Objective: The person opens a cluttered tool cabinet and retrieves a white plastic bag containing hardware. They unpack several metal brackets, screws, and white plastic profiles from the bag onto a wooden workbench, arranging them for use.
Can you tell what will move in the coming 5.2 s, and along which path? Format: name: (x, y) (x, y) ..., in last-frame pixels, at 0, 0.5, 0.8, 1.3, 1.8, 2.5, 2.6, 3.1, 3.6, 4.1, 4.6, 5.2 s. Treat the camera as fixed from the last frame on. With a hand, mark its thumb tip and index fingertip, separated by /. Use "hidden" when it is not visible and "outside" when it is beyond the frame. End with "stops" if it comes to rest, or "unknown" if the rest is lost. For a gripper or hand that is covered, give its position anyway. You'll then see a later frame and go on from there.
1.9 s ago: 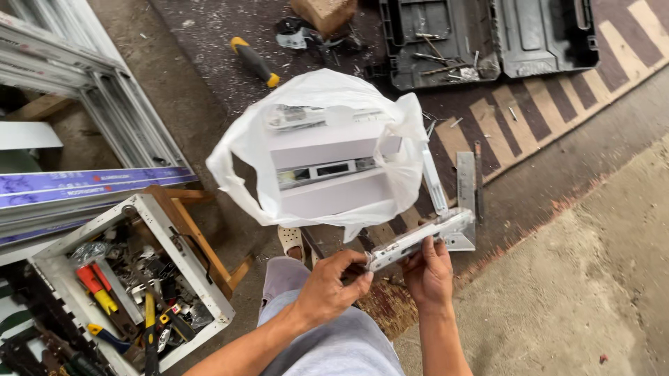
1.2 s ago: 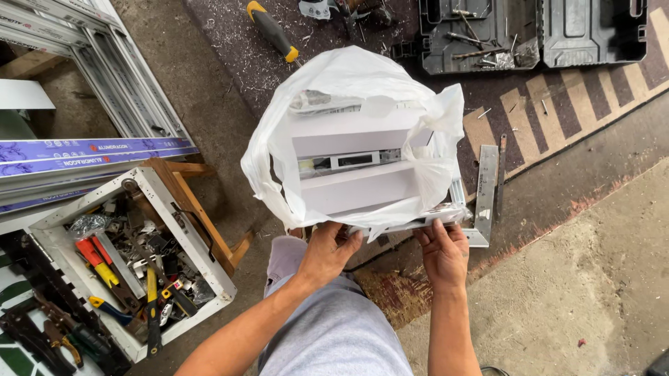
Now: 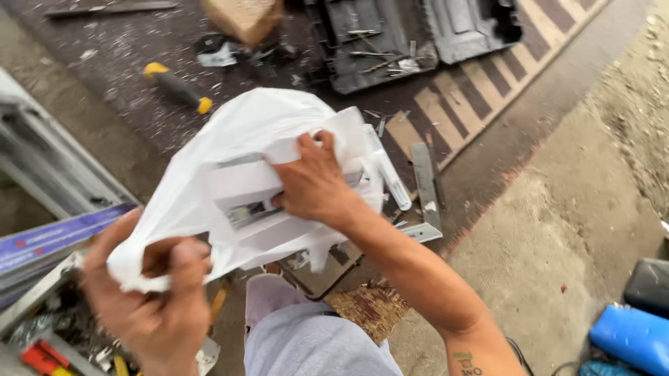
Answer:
white plastic bag: (256, 183) (298, 177) (273, 168) (269, 167) (251, 175) (317, 178) (322, 185) (300, 193) (304, 188) stops
long white cardboard box: (319, 139) (439, 259) (556, 178) (466, 161) stops
long white cardboard box: (276, 230) (276, 230) (276, 230) (276, 230) (273, 229) (554, 193) (544, 179) (518, 200) (511, 243) (511, 264) (494, 265) (506, 260)
left hand: (192, 238)/(134, 211) (240, 245)/(218, 197) (234, 238)/(203, 186) (247, 268)/(202, 194) (230, 288)/(203, 203) (204, 245)/(236, 208) (202, 226)/(242, 215) (234, 234)/(237, 212) (466, 295)/(479, 261) (484, 294)/(482, 276) (478, 297)/(464, 274) (468, 281)/(465, 264)
right hand: (282, 194)/(267, 155) (436, 255)/(438, 215) (616, 190)/(609, 159) (506, 163)/(516, 164) (337, 231)/(300, 196) (591, 184)/(575, 168) (567, 183)/(548, 171) (540, 204)/(511, 187) (518, 241)/(495, 214) (513, 250)/(492, 224) (509, 252)/(489, 230) (533, 257)/(512, 233)

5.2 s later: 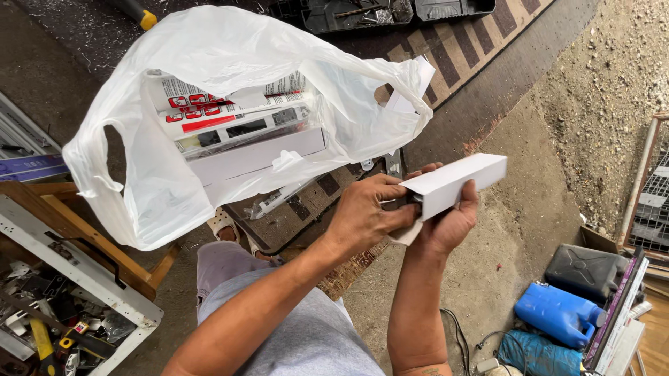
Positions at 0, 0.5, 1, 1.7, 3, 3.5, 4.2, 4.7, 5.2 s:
long white cardboard box: (453, 184) (476, 182) (431, 181) (429, 178) (452, 192) (454, 199) (450, 205) (450, 211) (447, 217)
wrapped window lock with white cover plate: hidden (391, 192) (342, 206) (320, 221) (337, 219) (329, 224) stops
small clear bag of screws: hidden hidden hidden hidden (428, 211) (437, 223) (463, 236) (446, 240) (427, 261)
small metal channel piece: hidden hidden hidden hidden (337, 246) (341, 240) (340, 254) (333, 257) (338, 270)
left hand: (416, 212)/(413, 196) (360, 200)/(359, 194) (325, 199)/(334, 196) (279, 231)/(285, 222) (318, 248)/(306, 228) (334, 251)/(333, 241) (344, 263)/(343, 247) (351, 260)/(352, 250) (415, 277)/(425, 269)
right hand: (472, 183)/(453, 164) (495, 187)/(474, 175) (451, 165)/(438, 163) (449, 164)/(437, 159) (465, 177)/(447, 162) (463, 180)/(429, 164) (448, 184)/(412, 165) (456, 195)/(414, 170) (451, 192)/(425, 180)

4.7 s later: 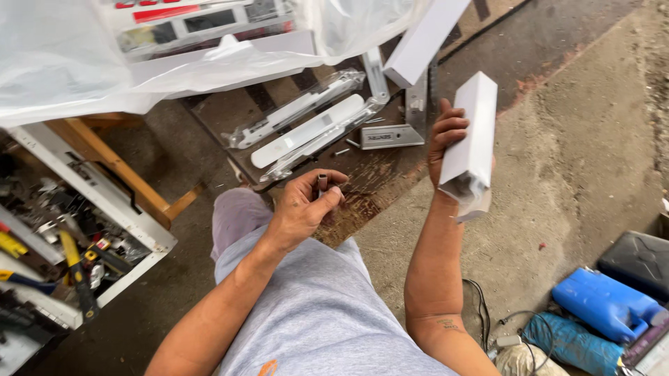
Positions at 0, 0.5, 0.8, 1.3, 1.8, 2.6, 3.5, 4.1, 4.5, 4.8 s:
long white cardboard box: (469, 138) (459, 145) (455, 144) (466, 145) (459, 149) (457, 157) (458, 156) (441, 159) (429, 174) (440, 177)
small clear bag of screws: (466, 189) (430, 199) (410, 209) (359, 208) (346, 177) (352, 160) (347, 152) (398, 196) (414, 205) (434, 216)
small metal channel piece: (322, 185) (323, 197) (324, 205) (326, 220) (304, 178) hidden hidden hidden hidden hidden
left hand: (343, 191)/(347, 182) (413, 217)/(426, 206) (390, 225)/(400, 216) (355, 216)/(354, 204) (323, 164)/(328, 156) (348, 168)/(342, 162) (353, 168)/(351, 168) (397, 209)/(394, 198) (398, 205)/(396, 204) (421, 236)/(423, 208)
right hand: (487, 133)/(439, 102) (482, 131)/(450, 113) (475, 130)/(444, 112) (464, 126)/(433, 108) (464, 130)/(433, 115) (475, 146)/(447, 126) (478, 144)/(450, 124) (466, 167)/(440, 146) (450, 175)/(425, 162) (455, 171)/(426, 160)

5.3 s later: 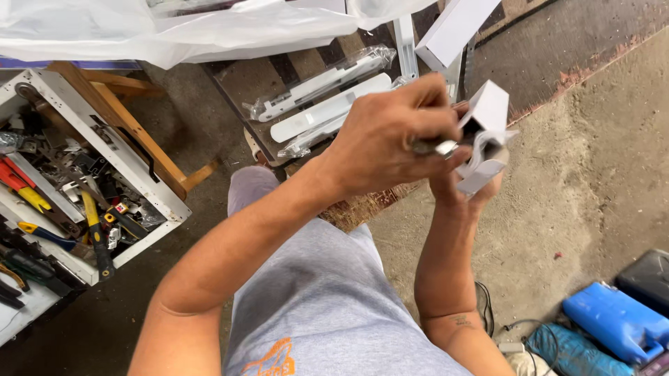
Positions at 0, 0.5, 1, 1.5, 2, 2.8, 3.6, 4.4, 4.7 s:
long white cardboard box: (484, 125) (465, 123) (495, 149) (467, 149) (491, 138) (488, 144) (462, 121) (437, 128) (421, 160)
wrapped window lock with white cover plate: (319, 117) (319, 117) (319, 117) (319, 117) (337, 113) (349, 126) (384, 174) (371, 201) (366, 217)
small clear bag of screws: (481, 146) (466, 153) (489, 179) hidden hidden hidden hidden hidden hidden
small metal channel piece: (437, 148) (411, 188) (440, 203) (468, 218) hidden hidden hidden hidden hidden
left hand: (466, 164)/(457, 146) (416, 184)/(448, 157) (351, 155)/(352, 155) (478, 201)/(483, 185) (321, 151)/(301, 144) (319, 160)/(312, 134) (330, 210)/(336, 177) (354, 225)/(353, 183) (372, 231)/(359, 201)
right hand: (458, 140)/(462, 115) (492, 124)/(459, 107) (505, 143)/(467, 122) (463, 137)/(448, 126) (493, 132)/(459, 114) (486, 132)/(461, 113) (483, 120)/(461, 97) (467, 134)/(444, 103) (447, 161)/(423, 138)

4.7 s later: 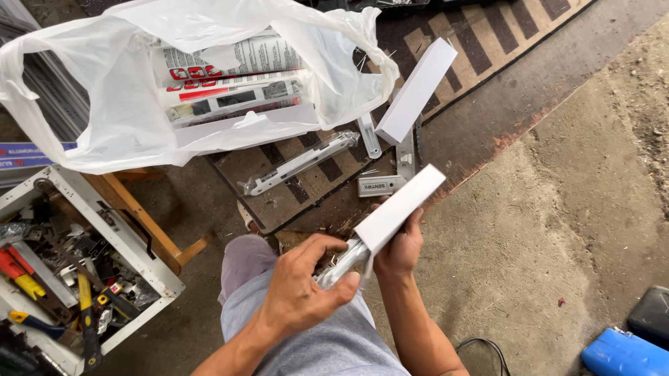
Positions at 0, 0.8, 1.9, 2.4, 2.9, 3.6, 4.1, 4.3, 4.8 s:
long white cardboard box: (399, 210) (404, 210) (464, 213) (455, 200) (452, 197) (436, 186) (404, 210) (462, 175) (472, 156)
wrapped window lock with white cover plate: (342, 264) (375, 253) hidden hidden hidden hidden hidden hidden hidden
white recessed window handle: (368, 133) (368, 133) (403, 87) (435, 233) (427, 229) (388, 214) hidden hidden hidden
small metal channel piece: hidden (363, 279) hidden (378, 285) (367, 265) (351, 237) (353, 231) (302, 239) (359, 239)
left hand: (354, 278)/(343, 252) (370, 257)/(381, 245) (387, 103)/(380, 87) (382, 280)/(407, 235) (379, 260)/(404, 226) (379, 227)/(377, 206) (370, 222)/(371, 218) (321, 225)/(322, 226) (388, 242)/(377, 207)
right hand: (422, 209)/(398, 191) (420, 202)/(397, 189) (493, 210)/(450, 187) (482, 198)/(444, 177) (473, 192)/(441, 179) (457, 185)/(431, 176) (424, 210)/(399, 198) (470, 176)/(452, 170) (487, 158)/(474, 132)

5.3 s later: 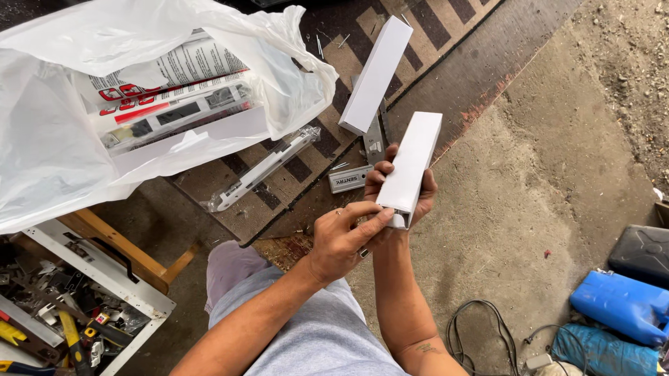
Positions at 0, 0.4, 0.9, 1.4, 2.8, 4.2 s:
white plastic bag: (152, 104) (152, 104) (152, 104) (155, 103) (171, 133) (171, 133)
long white cardboard box: (409, 165) (413, 169) (436, 117) (404, 87) stops
plastic-wrapped white window lock: (264, 168) (264, 168) (264, 168) (264, 168) (301, 201) (293, 224)
small metal channel piece: (363, 252) (355, 237) (334, 245) (149, 226) (259, 249) (224, 267)
left hand: (386, 234)/(391, 215) (385, 235)/(391, 217) (347, 238)/(346, 221) (158, 206)/(143, 181) (271, 241)/(263, 240) (260, 263)/(246, 234)
right hand: (431, 171)/(408, 142) (433, 176)/(404, 148) (438, 120)/(439, 110) (314, 171)/(305, 161) (309, 215)/(319, 193) (316, 223)/(319, 196)

